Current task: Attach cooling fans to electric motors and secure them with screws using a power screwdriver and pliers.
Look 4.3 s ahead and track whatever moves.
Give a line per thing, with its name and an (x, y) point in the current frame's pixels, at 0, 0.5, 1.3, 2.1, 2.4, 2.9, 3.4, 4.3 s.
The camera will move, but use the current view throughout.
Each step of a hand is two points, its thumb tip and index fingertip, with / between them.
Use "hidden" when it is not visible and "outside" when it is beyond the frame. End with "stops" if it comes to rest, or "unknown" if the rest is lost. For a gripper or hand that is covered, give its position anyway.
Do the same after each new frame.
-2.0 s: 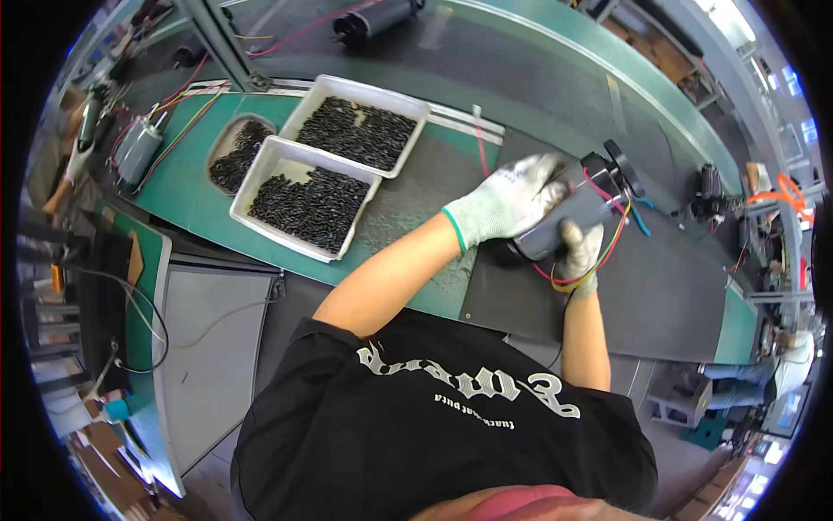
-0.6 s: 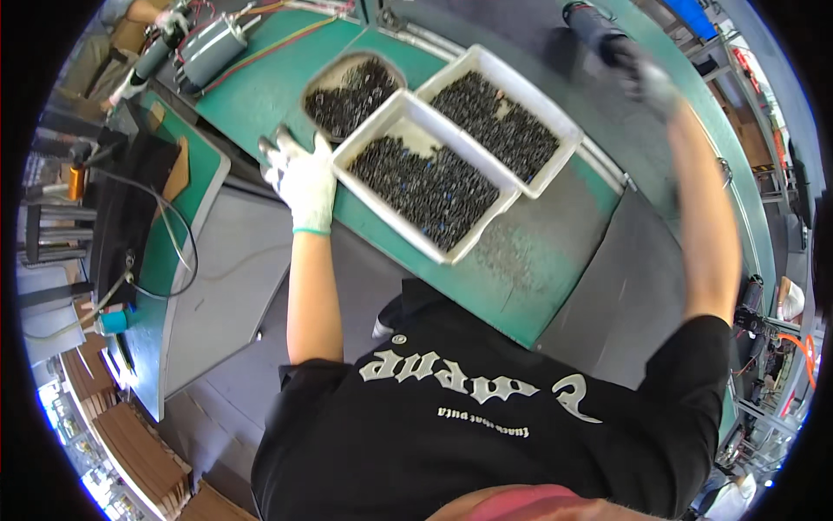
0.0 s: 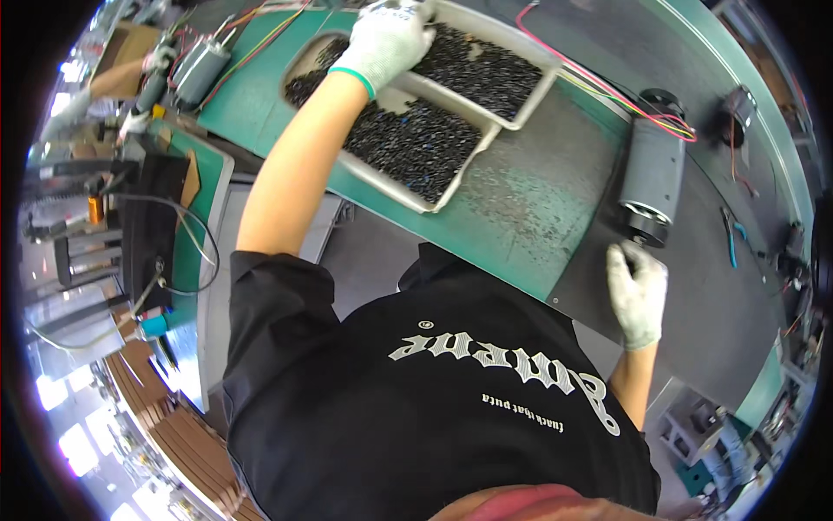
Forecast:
grey electric motor with black fan: (653, 169) (674, 184) (674, 184) (674, 184) (674, 184) (658, 236) (658, 233) (658, 205)
grey and black power screwdriver: (790, 266) (790, 266) (745, 317) (711, 328) (718, 334) (720, 278) (718, 281) (724, 267)
left hand: (434, 30)/(431, 7) (416, 29)/(416, 16) (606, 203)/(614, 182) (653, 300)/(637, 297) (643, 277)/(642, 295) (637, 249)/(647, 260) (642, 254)/(641, 257) (641, 256)/(641, 257)
right hand: (615, 250)/(623, 258) (770, 300)/(780, 304) (787, 335)/(793, 316) (755, 346)/(751, 327) (757, 351)/(754, 332) (763, 301)/(757, 277) (765, 292)/(757, 262) (755, 265)/(757, 235)

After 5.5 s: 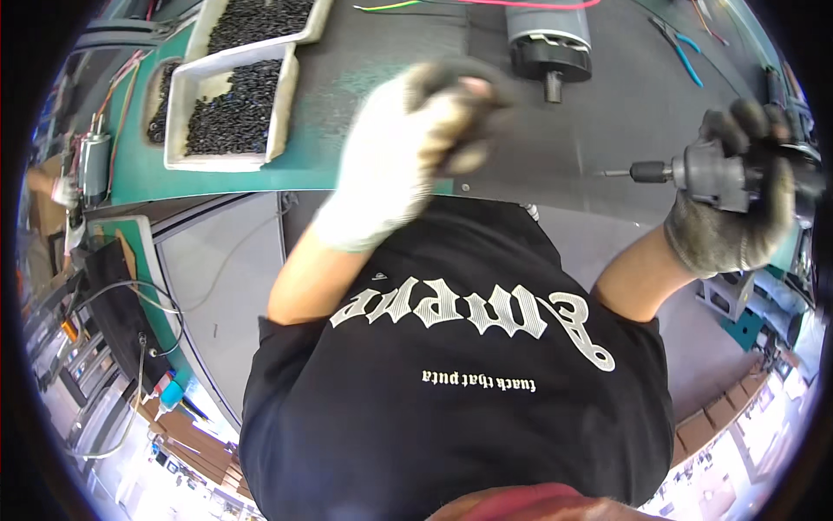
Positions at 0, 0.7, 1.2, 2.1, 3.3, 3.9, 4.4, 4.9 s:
grey electric motor with black fan: (548, 33) (548, 33) (548, 33) (548, 33) (548, 43) (548, 50) (543, 49) (531, 31)
grey and black power screwdriver: (722, 176) (733, 175) (739, 169) (736, 165) (671, 100) (680, 107) (650, 74) (766, 133)
left hand: (446, 78)/(464, 85) (584, 137)/(589, 128) (585, 142)/(594, 149) (588, 135)/(595, 131) (542, 90)/(561, 99) (553, 93)/(567, 106) (543, 84)/(556, 100) (533, 99)/(513, 93)
right hand: (774, 176)/(785, 135) (795, 196)/(803, 154) (784, 187)/(787, 146) (777, 177)/(776, 140) (743, 84)/(720, 43) (716, 59)/(691, 34) (715, 54)/(682, 30) (780, 110)/(785, 115)

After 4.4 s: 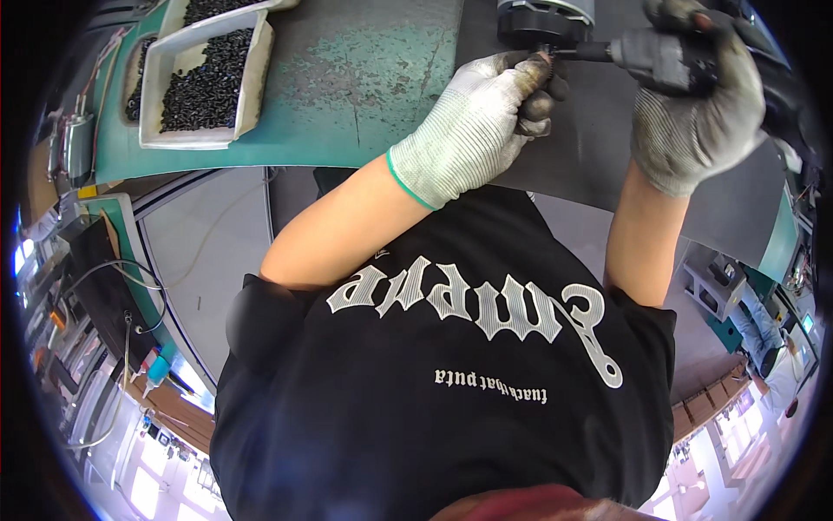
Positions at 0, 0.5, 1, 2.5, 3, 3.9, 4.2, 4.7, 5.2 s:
grey electric motor with black fan: (545, 18) outside outside outside outside outside (698, 41) (686, 70) (689, 84)
grey and black power screwdriver: (666, 61) (779, 146) hidden hidden hidden hidden hidden hidden hidden
blue-handled pliers: (689, 26) (689, 26) (696, 40) (706, 78) (677, 120) (696, 24) (801, 165) hidden hidden
left hand: (542, 56)/(556, 75) (529, 72)/(507, 64) (172, 102)/(171, 102) (432, 67)/(436, 35) (514, 107)/(516, 63) outside unknown

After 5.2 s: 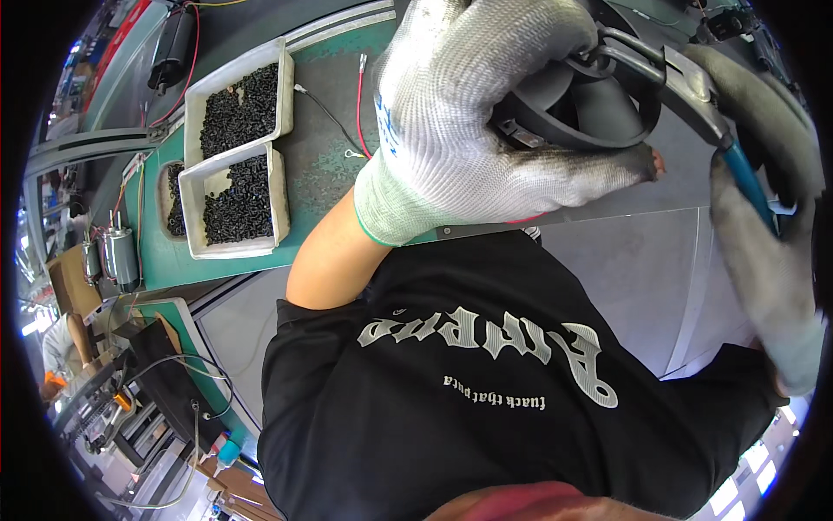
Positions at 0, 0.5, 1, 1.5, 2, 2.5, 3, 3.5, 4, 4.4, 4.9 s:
grey electric motor with black fan: (579, 91) (537, 128) (565, 134) (540, 118) (531, 131) (539, 124) (543, 124) (540, 109) (593, 68) outside outside
grey electric motor with black fan: (172, 47) (172, 47) (172, 47) (172, 47) (172, 47) (172, 47) (172, 47) (172, 47) (172, 47) (172, 47) (200, 8)
blue-handled pliers: (692, 94) (655, 41) (651, 73) (677, 55) (685, 130) (691, 129) (690, 131) (704, 160) (651, 93) (626, 70) (626, 70)
left hand: (617, 178)/(638, 24) (542, 173)/(453, 7) (545, 202)/(540, 37) (548, 204)/(567, 25) (568, 222)/(604, 13) (576, 227)/(602, 6) (588, 218)/outside (582, 229)/outside (648, 125)/outside (511, 203)/(490, 131) (376, 211)/(359, 191)
right hand: (393, 66)/outside (647, 47)/(656, 16) (642, 93)/(663, 52) (679, 85)/(678, 73) (713, 184)/(673, 59) (721, 188)/(685, 59) (712, 181)/(674, 57) (729, 209)/(712, 106) (567, 148)/(560, 96) outside (210, 45)/(227, 42)

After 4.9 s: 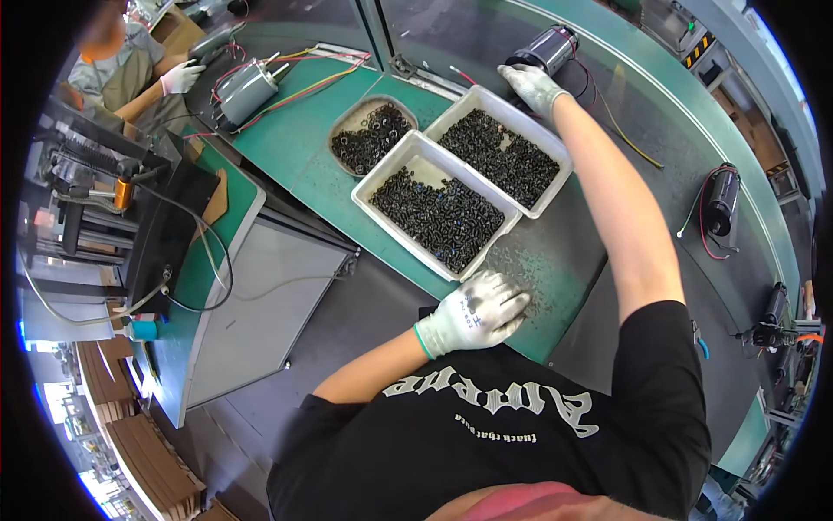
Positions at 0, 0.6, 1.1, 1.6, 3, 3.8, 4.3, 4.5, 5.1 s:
grey electric motor with black fan: (545, 52) (623, 151) (642, 253) (639, 260) (639, 260) (639, 260) (639, 260) (639, 260) (623, 290)
grey and black power screwdriver: (768, 336) (768, 336) (768, 336) (764, 333) (686, 381) (697, 382) (720, 378) (695, 382) (698, 350)
left hand: (519, 316)/(525, 297) (519, 316)/(522, 298) (501, 156)/(500, 130) (484, 139)/(492, 122) (501, 141)/(496, 124) (577, 271)/(599, 262) (631, 344)/(643, 337) (623, 361)/(620, 361) (612, 309)/(617, 319)
right hand: (503, 71)/(504, 79) (654, 208)/(665, 199) (623, 327)/(617, 324) (762, 349)/(771, 348) (695, 383)/(716, 347) (728, 381)/(741, 352) (723, 372)/(731, 350) (718, 371)/(723, 346) (725, 351)/(723, 328)

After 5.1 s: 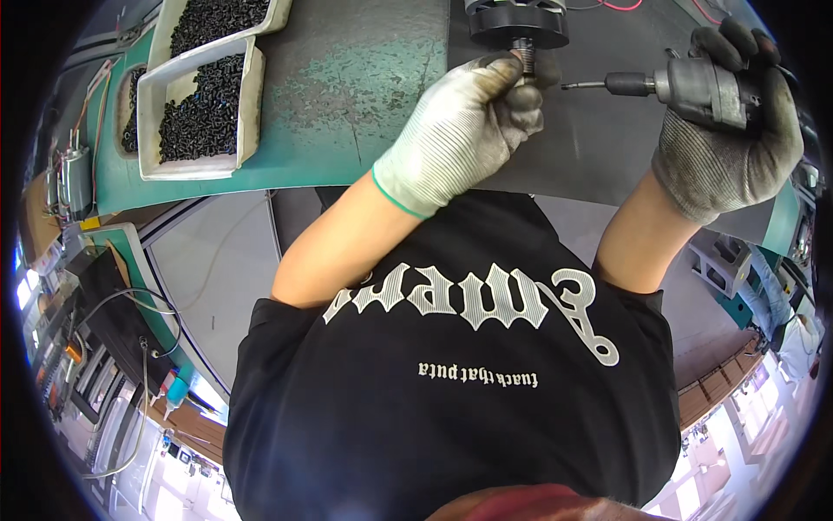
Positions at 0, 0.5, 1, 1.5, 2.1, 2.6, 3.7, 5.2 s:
grey electric motor with black fan: (517, 20) (511, 19) (525, 18) outside stops
grey and black power screwdriver: (709, 94) (678, 52) (630, 37) (704, 64) (728, 139) (711, 131) (748, 137) (705, 134)
left hand: (505, 53)/(527, 65) (510, 57)/(526, 66) (539, 70)/(535, 85) (504, 63)/(530, 73) (166, 85)/(156, 79) (177, 100)/(166, 93) (440, 74)/(493, 71) (538, 97)/(556, 112)
right hand: (767, 103)/(744, 51) (744, 66)/(712, 15) (716, 34)/outside unknown

